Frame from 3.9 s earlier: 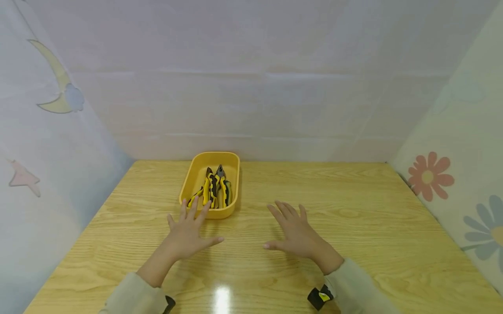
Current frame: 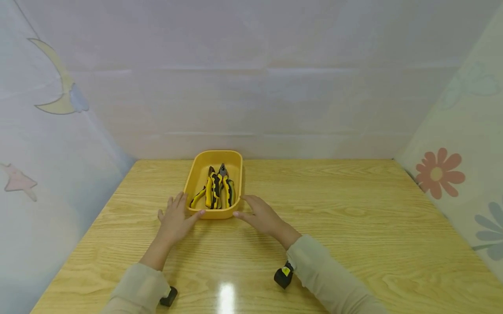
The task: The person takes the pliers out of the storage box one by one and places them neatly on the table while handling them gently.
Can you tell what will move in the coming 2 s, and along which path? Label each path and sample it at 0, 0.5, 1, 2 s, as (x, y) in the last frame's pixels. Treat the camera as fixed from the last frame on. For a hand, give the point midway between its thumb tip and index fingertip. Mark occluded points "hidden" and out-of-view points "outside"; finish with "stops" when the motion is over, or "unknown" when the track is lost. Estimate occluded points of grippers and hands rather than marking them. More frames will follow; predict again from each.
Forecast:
right hand: (242, 204) (238, 201) (236, 198) (225, 196)

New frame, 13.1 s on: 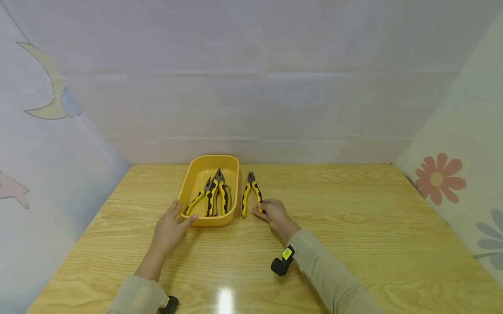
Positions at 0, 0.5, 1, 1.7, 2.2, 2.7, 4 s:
right hand: (265, 203) (264, 207) (267, 206) (265, 204) (257, 200) (251, 198) (228, 195)

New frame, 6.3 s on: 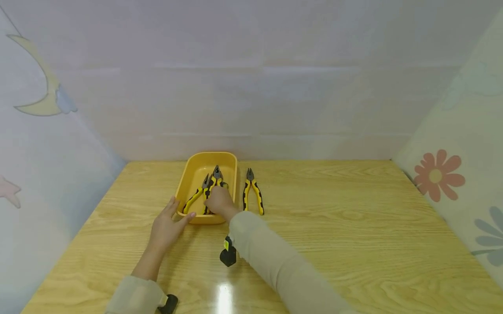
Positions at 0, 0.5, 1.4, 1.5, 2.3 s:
right hand: (211, 205) (212, 205) (214, 205) (214, 204) (218, 193)

